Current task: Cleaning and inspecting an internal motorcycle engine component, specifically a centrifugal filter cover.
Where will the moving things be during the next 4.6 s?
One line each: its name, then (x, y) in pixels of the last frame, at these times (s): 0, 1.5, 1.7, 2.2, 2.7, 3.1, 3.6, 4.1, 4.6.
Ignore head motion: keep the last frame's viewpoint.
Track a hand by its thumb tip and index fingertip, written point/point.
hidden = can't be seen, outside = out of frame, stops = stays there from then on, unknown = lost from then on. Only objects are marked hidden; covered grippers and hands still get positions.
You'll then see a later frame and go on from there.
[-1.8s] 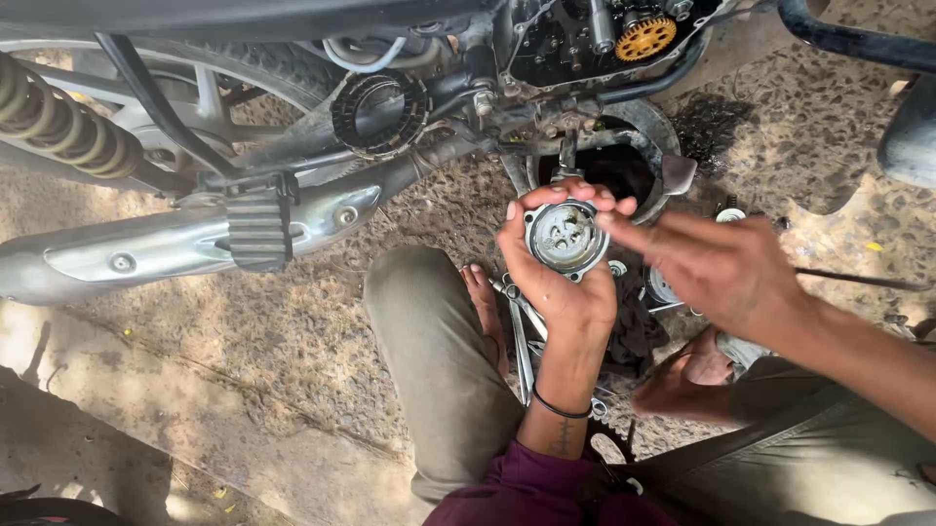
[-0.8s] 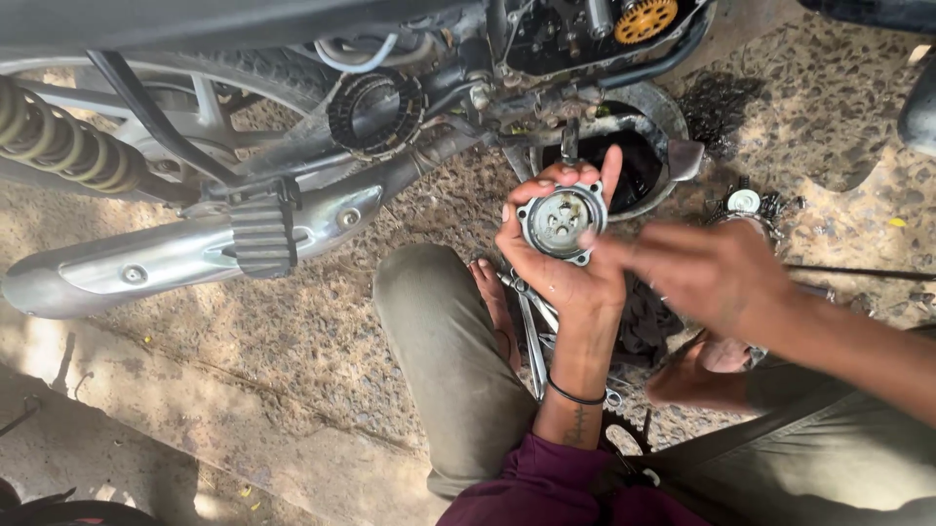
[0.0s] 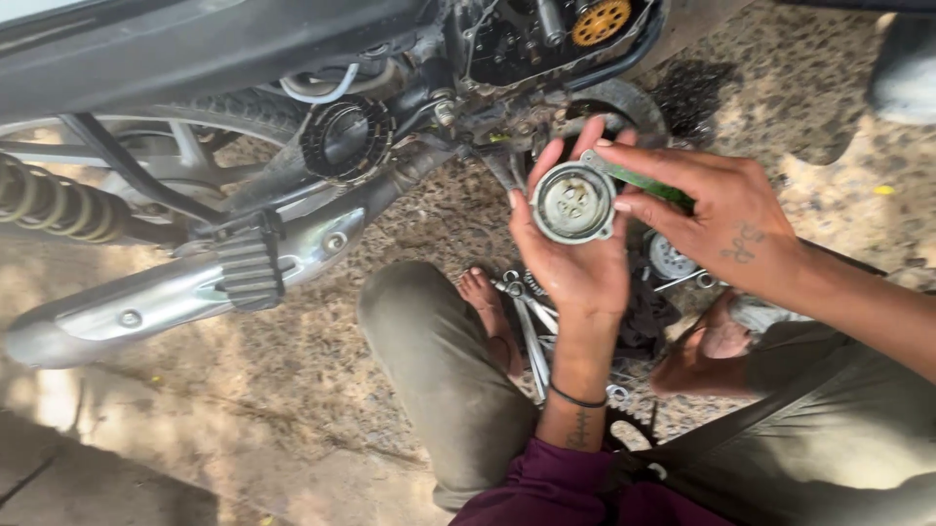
round metal centrifugal filter cover: (572, 202) (543, 240) (544, 244) (541, 244) (541, 249) (547, 239) (574, 206) (575, 191) (596, 213)
green hacksaw blade: (638, 181) (608, 249) (609, 255) (601, 269) (606, 257) (610, 266) (674, 141) (656, 157) (655, 178)
left hand: (513, 193)/(558, 140) (497, 237)/(528, 226) (495, 243)/(533, 237) (495, 248)/(529, 242) (502, 262)/(530, 253) (496, 244)/(534, 235) (513, 184)/(560, 181) (525, 166)/(580, 149) (547, 171)/(617, 184)
right hand: (625, 206)/(606, 147) (624, 250)/(578, 231) (622, 260)/(579, 235) (634, 265)/(571, 246) (628, 271)/(578, 245) (638, 263)/(566, 234) (690, 161)/(666, 114) (680, 172)/(653, 134) (692, 190)/(654, 159)

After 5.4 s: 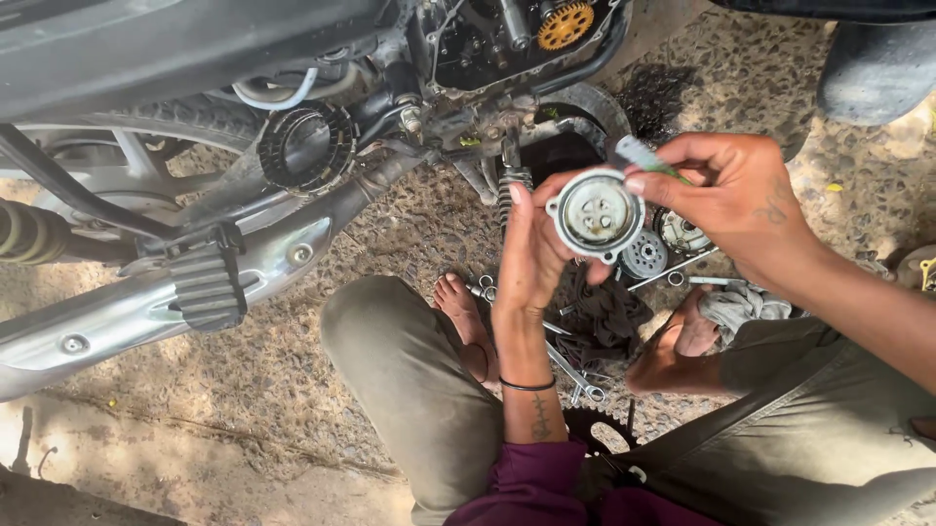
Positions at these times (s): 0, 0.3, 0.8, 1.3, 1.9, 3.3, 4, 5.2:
round metal centrifugal filter cover: (597, 213) (578, 200) (530, 233) (542, 236) (542, 237) (540, 232) (561, 201) (537, 201)
green hacksaw blade: (654, 164) (641, 166) (593, 235) (595, 230) (595, 243) (588, 215) (623, 182) (641, 110)
left hand: (509, 184)/(591, 179) (521, 211)/(545, 130) (477, 221)/(524, 185) (497, 225)/(546, 195) (496, 226)/(538, 182) (492, 232)/(527, 183) (503, 208)/(517, 152) (501, 175)/(534, 149)
right hand: (638, 193)/(634, 180) (629, 189)/(628, 185) (609, 250)/(607, 231) (609, 248)/(610, 229) (602, 256)/(597, 235) (607, 247)/(608, 240) (632, 192)/(640, 209) (666, 161)/(635, 84)

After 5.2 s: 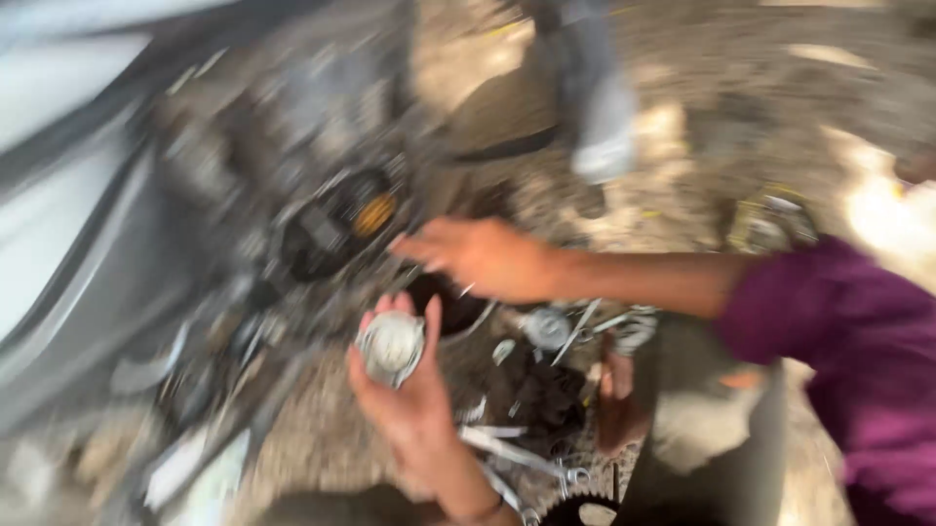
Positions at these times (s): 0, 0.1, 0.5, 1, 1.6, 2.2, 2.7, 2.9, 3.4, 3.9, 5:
round metal centrifugal filter cover: (390, 346) (372, 332) (384, 363) (372, 382) (379, 384) (378, 382) (380, 382) (378, 381) (385, 368) (392, 385) (384, 394)
green hacksaw blade: (414, 251) (405, 259) (400, 320) (423, 351) (419, 337) (422, 337) (422, 342) (418, 335) (414, 327) (417, 337) (422, 343)
left hand: (348, 347)/(369, 312) (324, 337)/(345, 304) (334, 362)/(359, 339) (325, 402)/(340, 369) (336, 414)/(347, 380) (339, 419)/(348, 384) (341, 425)/(349, 385) (340, 427)/(346, 383) (345, 404)/(351, 370) (346, 407)/(363, 373) (345, 419)/(354, 397)
right hand: (455, 268)/(397, 241) (442, 269)/(402, 249) (439, 303)/(384, 316) (445, 347)/(397, 369) (448, 346)/(400, 357) (448, 330)/(396, 343) (440, 326)/(395, 346) (442, 337)/(399, 354) (440, 326)/(403, 338) (448, 332)/(401, 348) (450, 343)/(406, 355)

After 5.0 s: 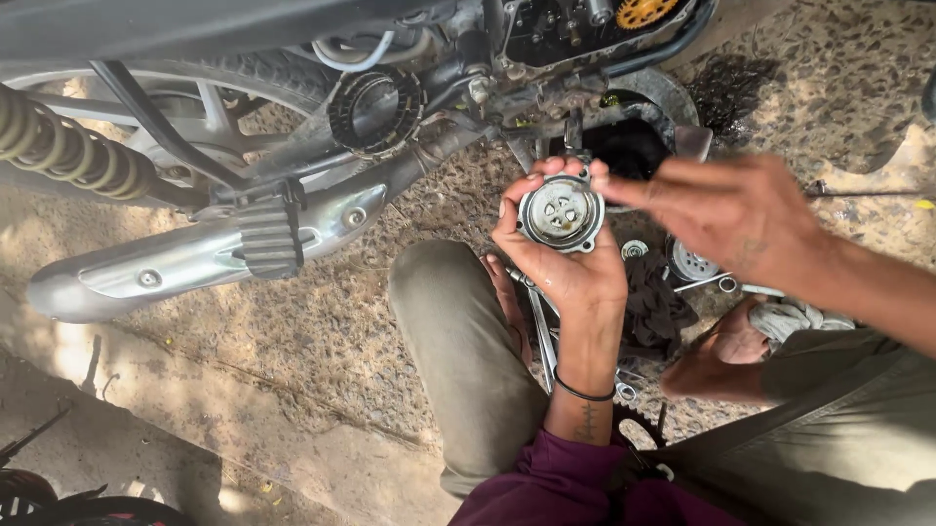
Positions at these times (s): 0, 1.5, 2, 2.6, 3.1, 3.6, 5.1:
round metal centrifugal filter cover: (560, 213) (553, 210) (552, 211) (553, 206) (610, 167) (576, 183) (546, 205)
green hacksaw blade: (629, 191) (613, 218) (611, 218) (624, 188) (657, 121) (628, 166) (611, 188)
left hand: (502, 206)/(531, 193) (495, 205)/(524, 186) (497, 207)/(520, 174) (506, 206)/(524, 184) (548, 177)/(564, 121) (526, 166)/(565, 132) (492, 210)/(511, 177)
right hand: (651, 214)/(610, 192) (652, 213)/(594, 202) (643, 220)/(588, 214) (645, 208)/(589, 199) (649, 162)/(644, 88) (653, 167)/(610, 149) (623, 203)/(586, 186)

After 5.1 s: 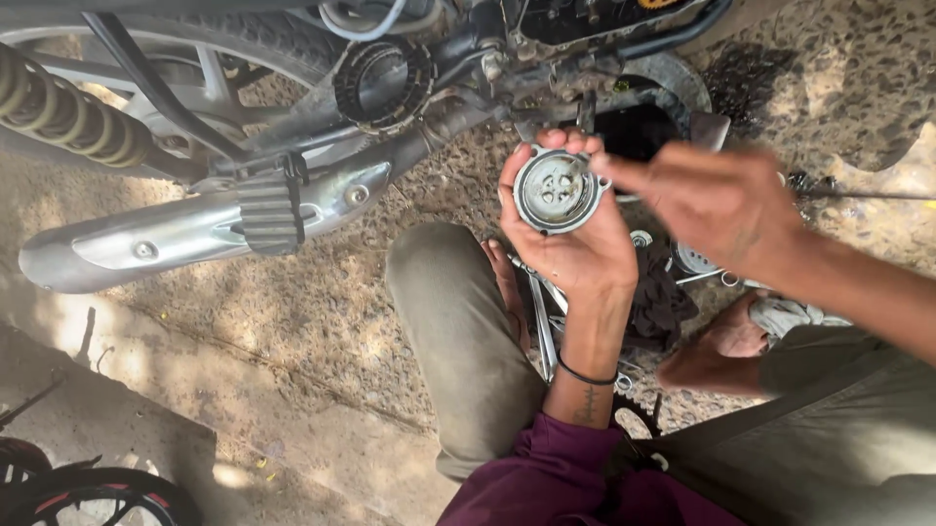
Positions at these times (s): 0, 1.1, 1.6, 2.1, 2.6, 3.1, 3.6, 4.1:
round metal centrifugal filter cover: (557, 190) (566, 163) (579, 184) (552, 187) (551, 190) (574, 159) (588, 180) (570, 197)
green hacksaw blade: (626, 174) (661, 118) (627, 156) (610, 203) (612, 205) (660, 127) (643, 173) (631, 202)
left hand: (501, 193)/(522, 159) (493, 183)/(507, 129) (519, 158)/(567, 128) (487, 179)/(528, 165) (486, 180)/(518, 164) (511, 159)/(548, 102) (526, 161)/(578, 131) (511, 188)/(544, 164)
right hand: (637, 191)/(600, 172) (704, 129)/(669, 98) (654, 181)/(607, 154) (641, 207)/(585, 206) (652, 195)/(585, 199) (696, 140)/(658, 107) (677, 198)/(623, 174) (646, 192)/(605, 185)

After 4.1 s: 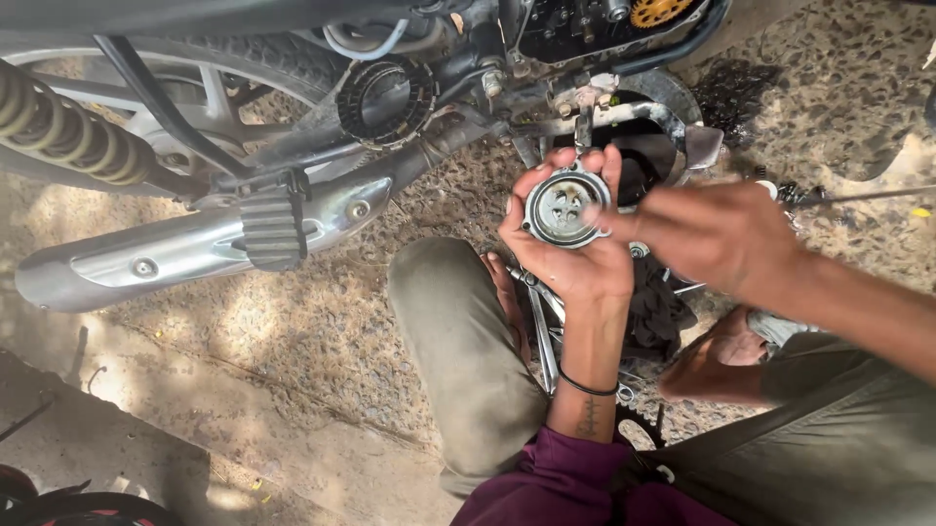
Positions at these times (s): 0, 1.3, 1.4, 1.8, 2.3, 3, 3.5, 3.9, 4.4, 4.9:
round metal centrifugal filter cover: (566, 207) (585, 202) (574, 207) (560, 217) (558, 218) (566, 212) (567, 217) (567, 210) (566, 210) (576, 183)
green hacksaw blade: (626, 212) (630, 166) (625, 180) (627, 198) (626, 219) (625, 193) (624, 210) (625, 184) (625, 186) (658, 117)
left hand: (506, 199)/(539, 176) (531, 191)/(558, 128) (520, 196)/(557, 150) (496, 220)/(536, 201) (494, 220)/(536, 202) (495, 220)/(540, 190) (497, 214)/(549, 185) (495, 211)/(548, 184) (496, 210)/(549, 180) (520, 161)/(573, 150)
right hand: (641, 202)/(601, 196) (655, 198)/(608, 168) (653, 197)/(603, 174) (652, 211)/(604, 196) (664, 212)/(599, 206) (649, 211)/(600, 193) (653, 217)/(598, 214) (649, 216)/(593, 216) (657, 213)/(598, 208) (712, 125)/(669, 101)

